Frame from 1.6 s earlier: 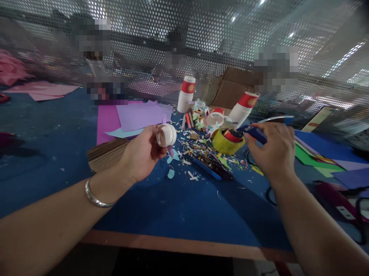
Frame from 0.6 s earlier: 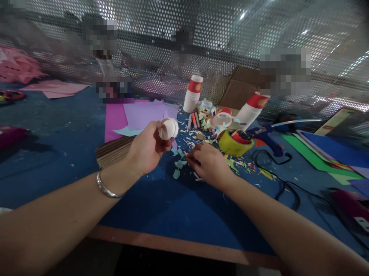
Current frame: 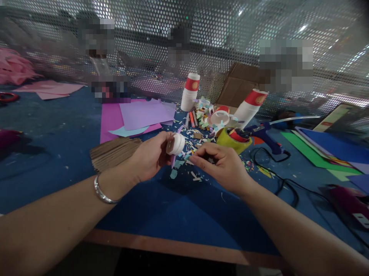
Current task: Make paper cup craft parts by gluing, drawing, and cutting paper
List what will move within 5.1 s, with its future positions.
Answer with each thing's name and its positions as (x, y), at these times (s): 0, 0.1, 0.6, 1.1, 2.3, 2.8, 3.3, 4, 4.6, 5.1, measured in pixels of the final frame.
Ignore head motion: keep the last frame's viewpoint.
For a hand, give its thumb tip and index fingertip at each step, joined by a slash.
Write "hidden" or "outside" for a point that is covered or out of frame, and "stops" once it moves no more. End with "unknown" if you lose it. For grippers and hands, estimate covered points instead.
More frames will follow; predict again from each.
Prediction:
white paper cup base with purple tabs: (176, 144) (177, 146) (178, 146) (178, 147) (172, 135) (173, 136) (173, 136) (178, 146) (180, 149) (180, 149)
small light blue paper piece: (187, 157) (187, 158) (186, 159) (186, 158) (183, 179) stops
small light blue paper piece: hidden hidden hidden hidden (177, 164) (177, 164) (177, 164) (189, 155) stops
left hand: (173, 137)/(179, 143) (176, 140)/(179, 145) (176, 140)/(180, 145) (177, 139)/(181, 146) (167, 129)/(175, 132) (169, 129)/(174, 135) (169, 130)/(173, 134) (177, 137)/(178, 145) (180, 142)/(183, 147) (180, 140)/(182, 147)
right hand: (190, 158)/(196, 165) (189, 158)/(197, 166) (188, 159)/(196, 166) (188, 159)/(194, 163) (188, 168)/(188, 170) (181, 163)/(178, 163) (181, 161)/(179, 165) (189, 157)/(191, 156) (185, 161)/(193, 162) (185, 162)/(193, 162)

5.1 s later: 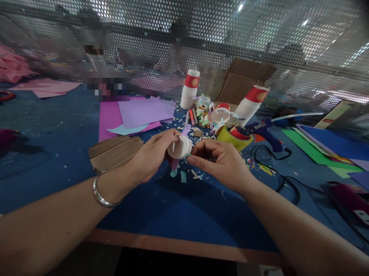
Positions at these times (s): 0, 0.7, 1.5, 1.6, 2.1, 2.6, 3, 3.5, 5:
white paper cup base with purple tabs: (180, 147) (172, 137) (185, 150) (187, 152) (191, 154) stops
small light blue paper piece: (189, 153) (183, 143) hidden hidden hidden hidden hidden hidden hidden
small light blue paper piece: hidden hidden (206, 143) (204, 144) (198, 144) (197, 144) (199, 144) (196, 138) (194, 140)
left hand: (179, 138)/(181, 146) (170, 128)/(170, 137) (186, 154)/(186, 148) (188, 158)/(188, 150) (188, 161)/(184, 157) (186, 160)/(183, 158) (193, 163)/(184, 159) (194, 158)/(189, 151) (190, 156)/(187, 132)
right hand: (184, 161)/(193, 160) (178, 166)/(168, 168) (206, 139)/(209, 138) (205, 140)/(208, 138) (199, 144)/(201, 143) (198, 145)/(199, 145) (196, 146)/(196, 144) (210, 133)/(207, 131) (194, 158)/(199, 138)

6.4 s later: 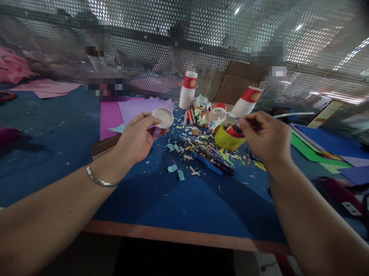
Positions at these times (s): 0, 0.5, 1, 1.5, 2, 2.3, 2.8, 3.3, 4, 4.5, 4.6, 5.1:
white paper cup base with purple tabs: (163, 118) (166, 120) (172, 126) (181, 131) (187, 137) (187, 136) (187, 136) (186, 136) stops
blue hot glue gun: (257, 125) (257, 125) (259, 125) (273, 110) (247, 108) (248, 107) (247, 106) (247, 106) (248, 104) (256, 102) stops
left hand: (162, 119)/(155, 117) (167, 120)/(160, 121) (172, 123)/(164, 124) (181, 135)/(172, 127) (188, 144)/(182, 134) (188, 143)/(181, 134) (186, 143)/(182, 133) (185, 142)/(182, 131) (186, 140)/(182, 131) (186, 137)/(177, 130) (186, 137)/(177, 130) (188, 140)/(184, 132)
right hand: (241, 122)/(239, 125) (255, 133)/(262, 133) (250, 135)/(262, 127) (263, 124)/(280, 114) (237, 131)/(251, 118) (237, 131)/(251, 119) (238, 131)/(251, 119) (239, 130)/(250, 117) (239, 129)/(251, 116) (242, 128)/(254, 115) stops

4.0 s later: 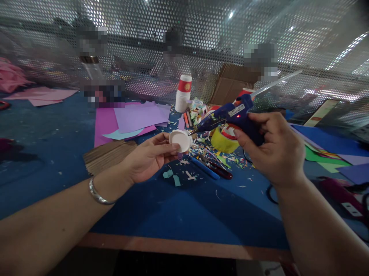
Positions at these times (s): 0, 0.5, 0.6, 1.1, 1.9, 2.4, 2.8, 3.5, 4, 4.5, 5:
white paper cup base with purple tabs: (180, 141) (179, 139) (180, 138) (179, 139) (175, 148) (174, 146) (175, 147) (175, 148) (175, 147) (175, 149) (178, 152)
blue hot glue gun: (235, 113) (239, 112) (240, 111) (241, 111) (237, 113) (230, 120) (228, 121) (228, 120) (229, 120) (229, 121) (255, 113)
left hand: (181, 146)/(176, 137) (180, 143)/(171, 137) (180, 143)/(171, 136) (182, 146)/(178, 138) (185, 157)/(175, 149) (187, 154)/(175, 147) (185, 155)/(174, 149) (183, 156)/(171, 150) (183, 155)/(170, 150) (185, 156)/(171, 153) (188, 159)/(175, 156)
right hand: (234, 133)/(245, 120) (236, 132)/(247, 119) (236, 132)/(248, 119) (236, 133)/(248, 118) (234, 135)/(245, 121) (228, 139)/(238, 124) (228, 138)/(236, 125) (232, 137)/(238, 125) (232, 136)/(238, 124) (232, 137)/(237, 125) (252, 126)/(263, 117)

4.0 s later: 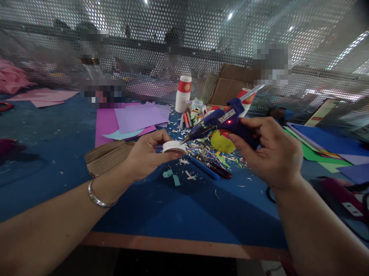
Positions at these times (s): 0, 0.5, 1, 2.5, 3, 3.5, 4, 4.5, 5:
white paper cup base with purple tabs: (174, 147) (174, 149) (177, 152) (167, 140) (161, 133) (162, 132) (164, 132) (171, 142) (174, 148)
blue hot glue gun: (226, 120) (226, 121) (253, 112) (245, 127) (241, 129) stops
small light blue paper piece: hidden hidden hidden (168, 155) (168, 155) (173, 152) (179, 148) (184, 143) (183, 145)
left hand: (183, 155)/(170, 150) (184, 156)/(170, 153) (187, 159)/(174, 156) (171, 141)/(170, 139) (161, 133)/(160, 133) (165, 138)/(163, 132) (171, 138)/(166, 132) (173, 148)/(174, 146) (175, 153)/(175, 152)
right hand: (230, 136)/(236, 124) (230, 137)/(236, 125) (251, 126)/(261, 116) (248, 131)/(253, 131) (190, 150)/(188, 150) (174, 154)/(171, 153) (180, 156)/(177, 157) (190, 140)/(193, 140) (187, 144)/(189, 142)

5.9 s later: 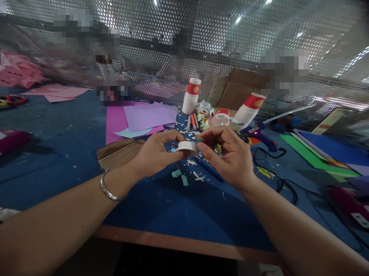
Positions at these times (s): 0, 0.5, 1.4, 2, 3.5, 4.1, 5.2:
white paper cup base with purple tabs: (187, 147) (188, 148) (168, 123) (170, 124) (182, 146) (183, 152) (186, 150)
small light blue paper piece: (199, 140) (199, 140) (170, 112) (173, 113) (169, 147) (172, 152) hidden
small light blue paper piece: (175, 152) (175, 152) (175, 152) (173, 151) (193, 147) (190, 151) (189, 144)
left hand: (188, 153)/(186, 151) (190, 153)/(188, 152) (174, 125)/(169, 122) (174, 126)/(171, 124) (182, 149)/(185, 148) (183, 154)/(185, 155) (192, 152)/(184, 153)
right hand: (199, 146)/(201, 140) (197, 146)/(199, 138) (187, 151)/(183, 152) (173, 153)/(171, 149) (194, 144)/(196, 141) (190, 147)/(191, 144) (199, 140)/(195, 135)

